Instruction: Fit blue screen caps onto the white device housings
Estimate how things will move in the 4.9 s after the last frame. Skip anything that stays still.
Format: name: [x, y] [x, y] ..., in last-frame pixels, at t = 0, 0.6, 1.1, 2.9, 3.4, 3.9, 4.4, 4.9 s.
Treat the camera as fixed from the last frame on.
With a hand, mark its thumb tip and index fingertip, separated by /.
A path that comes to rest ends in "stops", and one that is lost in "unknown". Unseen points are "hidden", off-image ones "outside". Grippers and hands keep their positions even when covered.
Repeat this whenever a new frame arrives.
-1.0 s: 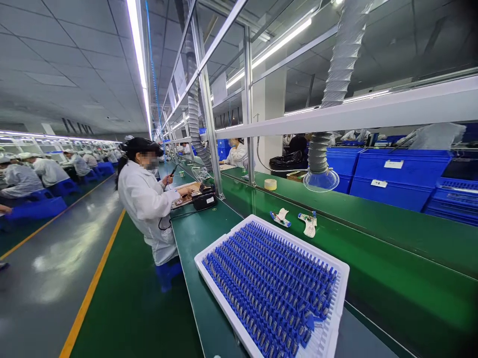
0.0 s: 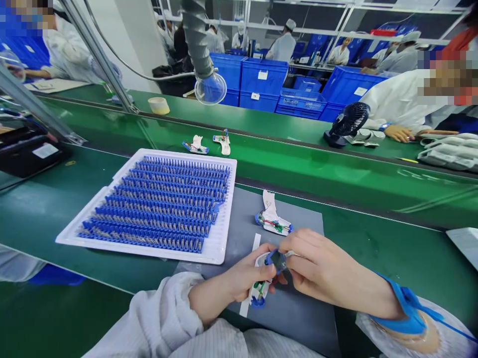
white device housing with blue screen cap: [265, 275] [268, 256] [264, 256] hidden hidden hidden hidden hidden
white device housing with blue screen cap: [271, 218] [271, 218] [271, 218] [271, 218] [271, 218] [271, 218] [268, 255] [262, 249]
white device housing with blue screen cap: [196, 146] [196, 146] [196, 146] [244, 154] [265, 166] [270, 216] stops
white device housing with blue screen cap: [223, 142] [223, 142] [223, 142] [264, 148] [280, 165] [338, 201] [297, 204] [297, 204]
left hand: [276, 269]/[281, 256] [293, 300]/[272, 248] [284, 280]/[268, 247] unknown
right hand: [290, 262]/[293, 274] [280, 255]/[273, 255] [273, 258]/[275, 260] [254, 161]/[257, 154] [276, 181]/[279, 178] [347, 223]/[340, 205] [295, 259]/[279, 236] [274, 271]/[259, 254]

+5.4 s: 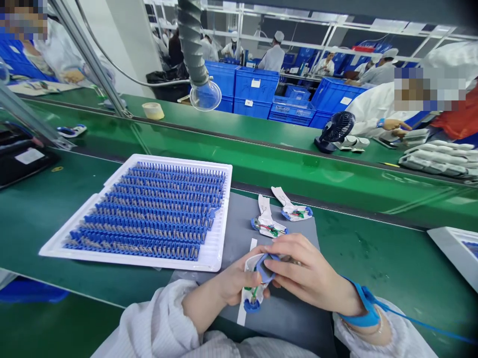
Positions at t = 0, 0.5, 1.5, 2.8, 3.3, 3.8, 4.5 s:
white device housing with blue screen cap: [258, 275] [255, 272] [258, 270] [260, 258] [257, 259] [258, 260] [262, 266]
left hand: [260, 277]/[274, 257] [264, 270]/[271, 256] [272, 276]/[272, 257] [278, 283]/[267, 252] [275, 280]/[264, 251] [277, 281]/[265, 251] [275, 286]/[271, 250]
right hand: [276, 273]/[264, 267] [273, 272]/[265, 266] [283, 260]/[274, 258] [267, 263]/[266, 261] [269, 264]/[268, 261] [269, 265]/[270, 263] [269, 275]/[271, 268]

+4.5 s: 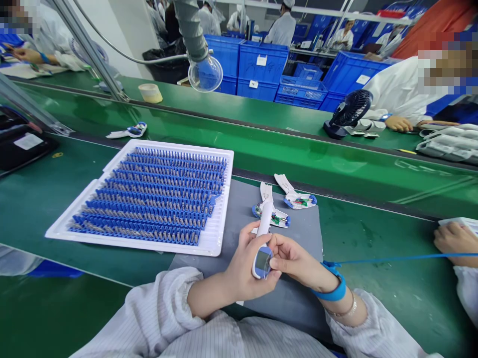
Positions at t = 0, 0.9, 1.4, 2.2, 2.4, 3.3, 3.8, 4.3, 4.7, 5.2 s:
white device housing with blue screen cap: [262, 254] [398, 246] [398, 246] [398, 246] [398, 246] hidden hidden hidden hidden hidden
white device housing with blue screen cap: [295, 196] [292, 192] [266, 267] [252, 266] [250, 265] [253, 265] [257, 259] [260, 258] [264, 259] [453, 280]
left hand: [275, 272]/[272, 237] [279, 275]/[281, 248] [273, 293]/[280, 241] [263, 267]/[282, 248] [263, 264]/[282, 247] [263, 255]/[281, 245] [278, 275]/[276, 246] [278, 270]/[277, 245] [280, 272]/[280, 247] [284, 272]/[284, 259]
right hand: [269, 262]/[272, 255] [296, 205]/[287, 200] [281, 279]/[274, 251] [284, 273]/[273, 267] [287, 271]/[276, 268] [283, 263]/[276, 262] [275, 264]/[267, 262] [276, 265]/[267, 264] [276, 268]/[266, 267] [292, 223]/[284, 216]

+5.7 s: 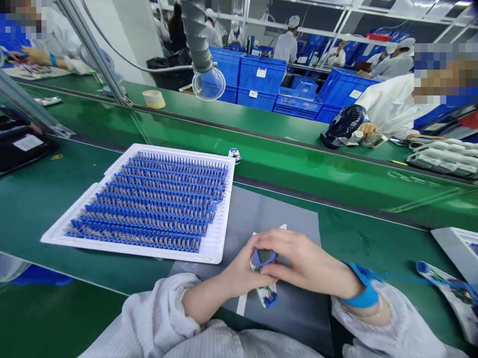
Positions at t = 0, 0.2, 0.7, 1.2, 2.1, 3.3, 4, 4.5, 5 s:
white device housing with blue screen cap: [264, 275] [265, 284] [257, 278] [258, 280] [254, 272] [258, 274] [261, 274] [410, 271] [410, 271]
white device housing with blue screen cap: [234, 155] [234, 155] [234, 155] [234, 155] [234, 155] [234, 155] [234, 155] [234, 155] [284, 183]
left hand: [279, 279]/[272, 235] [274, 300]/[283, 257] [259, 266]/[275, 252] [267, 273]/[278, 259] [258, 248]/[270, 250] [266, 268]/[274, 254] [278, 285]/[281, 254] [283, 282]/[278, 245] [250, 227]/[261, 230]
right hand: [264, 265]/[257, 251] [279, 280]/[260, 271] [280, 273]/[268, 266] [281, 257]/[279, 256] [287, 268]/[289, 279] [277, 264]/[270, 263] [273, 279]/[265, 279] unknown

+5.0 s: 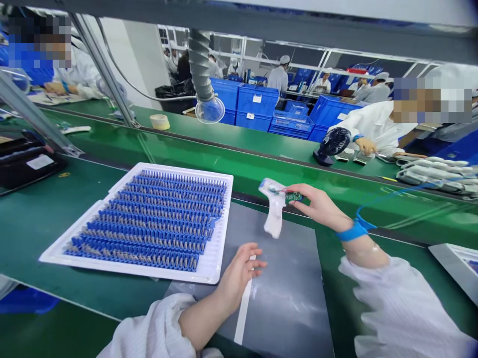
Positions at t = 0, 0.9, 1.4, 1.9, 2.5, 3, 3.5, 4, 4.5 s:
white device housing with blue screen cap: [275, 202] [259, 253] [246, 294] [244, 289] [243, 296] [246, 293] [246, 290] [250, 283] [251, 290]

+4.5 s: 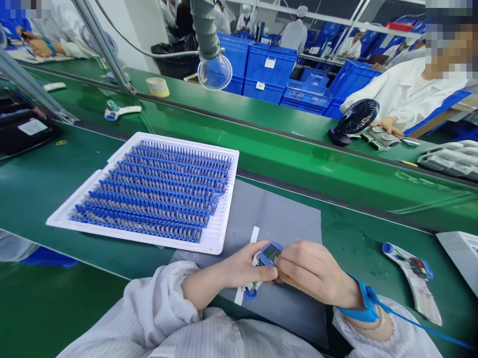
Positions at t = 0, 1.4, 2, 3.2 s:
white device housing with blue screen cap: [260, 266] [263, 260] [266, 255] [261, 250]
left hand: [278, 274]/[282, 256] [270, 247]/[278, 240] [265, 238]/[274, 235] [263, 236]/[269, 231]
right hand: [284, 270]/[276, 267] [291, 251]/[285, 240] [296, 250]/[290, 240] [287, 242]/[276, 241]

